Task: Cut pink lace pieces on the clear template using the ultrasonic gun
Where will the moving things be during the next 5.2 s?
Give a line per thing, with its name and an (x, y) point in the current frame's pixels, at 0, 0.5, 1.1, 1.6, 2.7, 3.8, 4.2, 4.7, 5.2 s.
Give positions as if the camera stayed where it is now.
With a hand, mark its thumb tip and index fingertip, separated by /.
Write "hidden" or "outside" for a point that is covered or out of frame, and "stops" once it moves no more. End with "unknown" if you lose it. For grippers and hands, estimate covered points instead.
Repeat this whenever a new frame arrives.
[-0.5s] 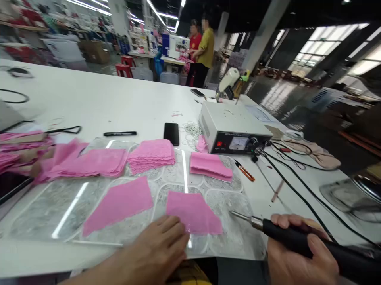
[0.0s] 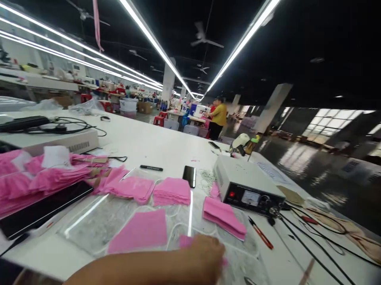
pink lace piece: (193, 245) (152, 224) (152, 232) (152, 234) (147, 228) (174, 188) (175, 188) (174, 186) (147, 229)
left hand: (219, 262)/(216, 259) (137, 213)/(135, 220) (126, 229)/(130, 230) (122, 237)/(126, 237) (120, 242)/(122, 243) (161, 190)/(162, 187) (167, 185)/(168, 181) (158, 189)/(158, 191) (144, 204)/(143, 209)

